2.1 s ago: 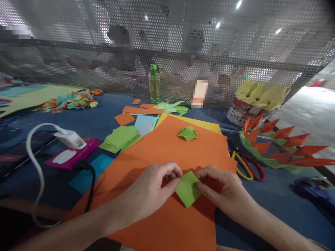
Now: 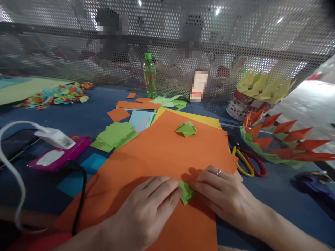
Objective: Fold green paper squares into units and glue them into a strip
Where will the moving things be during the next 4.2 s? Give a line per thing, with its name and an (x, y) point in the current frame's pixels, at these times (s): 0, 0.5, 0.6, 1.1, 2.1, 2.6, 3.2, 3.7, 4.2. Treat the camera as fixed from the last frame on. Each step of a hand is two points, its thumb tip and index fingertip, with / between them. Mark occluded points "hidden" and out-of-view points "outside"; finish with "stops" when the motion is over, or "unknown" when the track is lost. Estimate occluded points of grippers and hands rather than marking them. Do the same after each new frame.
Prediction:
green paper square folded into a triangular unit: (186, 192) (185, 212) (185, 212) (186, 192) (184, 188) (187, 194) stops
left hand: (174, 200)/(184, 194) (173, 205)/(194, 203) (173, 209)/(196, 205) (176, 196)/(188, 193) (173, 189)/(170, 200) (176, 189)/(172, 200) (174, 190)/(171, 201) (178, 189)/(171, 201) (175, 206)/(186, 199)
right hand: (203, 188)/(193, 189) (204, 190)/(191, 187) (201, 194)/(187, 184) (195, 194)/(189, 190) (191, 189)/(198, 194) (190, 204)/(201, 203) (191, 196)/(201, 204) (195, 196)/(204, 205) (197, 197)/(205, 198)

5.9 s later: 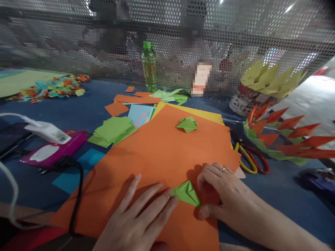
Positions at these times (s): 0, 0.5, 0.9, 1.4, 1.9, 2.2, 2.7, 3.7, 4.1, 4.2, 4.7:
green paper square folded into a triangular unit: (187, 193) (186, 186) (186, 187) (185, 188) (187, 187) (187, 187) (186, 186) (187, 184) (186, 183) (186, 183) (186, 186)
left hand: (173, 238)/(177, 201) (180, 230)/(180, 197) (170, 193)/(181, 186) (174, 185)/(187, 178) (178, 183)/(183, 193) (177, 184)/(184, 193) (176, 187)/(182, 196) (168, 200)/(184, 189) (185, 219)/(184, 191) (181, 215)/(182, 190) (184, 221)/(180, 190)
right hand: (199, 209)/(206, 195) (196, 181)/(188, 175) (195, 184)/(187, 178) (197, 185)/(190, 185) (195, 185)/(190, 184) (196, 184)/(192, 191) (199, 186)/(192, 194) (201, 195)/(193, 199) (202, 202)/(193, 199) (201, 200)/(194, 199) (203, 197)/(193, 195)

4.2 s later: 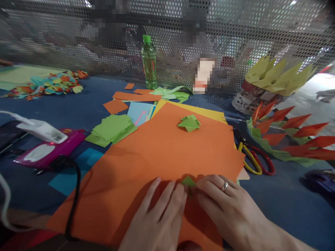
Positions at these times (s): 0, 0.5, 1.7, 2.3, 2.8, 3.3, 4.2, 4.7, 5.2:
green paper square folded into a triangular unit: (188, 184) (188, 188) (189, 186) (189, 190) (193, 197) (192, 185) (183, 146) (177, 143) (176, 140)
dark blue hot glue gun: (322, 183) (322, 183) (322, 183) (322, 183) (322, 183) (322, 183) (318, 182) (334, 190) outside
left hand: (182, 218)/(184, 192) (186, 225)/(181, 192) (190, 218)/(192, 197) (197, 236)/(190, 201) (176, 216)/(185, 190) (188, 193)/(190, 186) (189, 151)/(188, 145) (182, 152)/(176, 150) (181, 147)/(180, 144)
right hand: (205, 203)/(196, 201) (206, 201)/(195, 197) (212, 193)/(199, 199) (214, 194)/(200, 202) (211, 174)/(203, 175) (232, 179)/(223, 179) (325, 192)/outside outside (324, 185)/(299, 167)

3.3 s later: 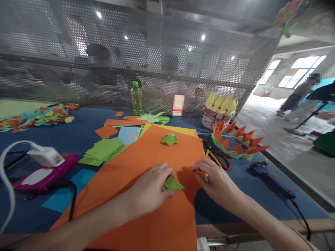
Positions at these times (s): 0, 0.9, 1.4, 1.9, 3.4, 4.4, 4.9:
green paper square folded into a triangular unit: (173, 184) (165, 155) (161, 155) (160, 153) stops
dark blue hot glue gun: (270, 179) (265, 172) (272, 174) (262, 152) (191, 160) stops
left hand: (171, 191)/(171, 184) (169, 158)/(169, 155) (164, 160)/(160, 161) (164, 157)/(164, 156) (156, 159)/(160, 155) (157, 157)/(160, 154) (156, 156)/(160, 153)
right hand: (199, 173)/(193, 174) (264, 176)/(270, 170) (268, 177)/(271, 173) (238, 162)/(235, 157) (183, 167)/(183, 167) stops

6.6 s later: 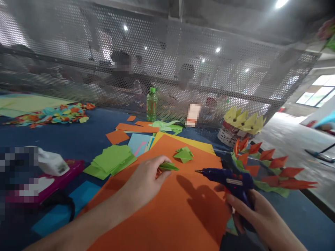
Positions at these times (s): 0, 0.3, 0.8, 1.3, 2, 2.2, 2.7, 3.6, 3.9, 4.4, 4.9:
green paper square folded into a triangular unit: (168, 167) (168, 167) (169, 168) (168, 168) (168, 166) (169, 168) (171, 173) (172, 183) (173, 184) stops
folded green paper unit: (184, 155) (184, 155) (184, 155) (184, 155) (183, 155) (184, 158) (196, 178) (193, 183) (193, 185) (191, 187) (190, 188)
dark blue hot glue gun: (232, 181) (268, 194) (265, 198) (265, 202) (266, 207) stops
left hand: (169, 171)/(171, 168) (171, 171)/(171, 171) (171, 172)/(170, 171) (171, 172)/(170, 171) (168, 171)/(171, 170) (170, 171)/(172, 168) (170, 176)/(173, 172) (178, 193)/(177, 185) (176, 195)/(178, 185) (177, 196)/(178, 188) (178, 197)/(178, 189)
right hand: (225, 191)/(223, 195) (261, 204)/(260, 213) (263, 209)/(272, 222) (275, 213)/(285, 216) (184, 158)/(185, 149) (183, 161)/(184, 153) (202, 183)/(203, 183) (198, 186)/(197, 187) (198, 188)/(197, 188) (198, 192)/(196, 191) (195, 192)/(193, 191)

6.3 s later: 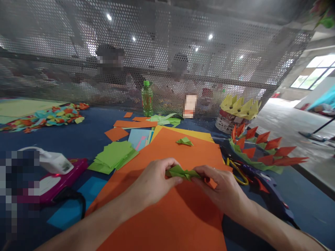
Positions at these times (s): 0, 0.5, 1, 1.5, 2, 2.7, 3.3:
green paper square folded into a triangular unit: (176, 172) (176, 171) (177, 172) (176, 172) (175, 173) (178, 179) (179, 181)
folded green paper unit: (191, 174) (191, 175) (191, 176) (191, 176) (191, 179) (196, 183) (198, 185)
left hand: (181, 179)/(179, 177) (180, 179)/(179, 177) (181, 178)/(180, 177) (180, 178)/(179, 178) (181, 178)/(178, 181) (186, 182)/(183, 185) (188, 187)/(185, 191)
right hand: (196, 179)/(194, 178) (195, 178)/(194, 179) (195, 179)/(193, 180) (195, 179)/(193, 181) (194, 181)/(193, 184) (194, 185)/(195, 194) (195, 188)/(204, 199)

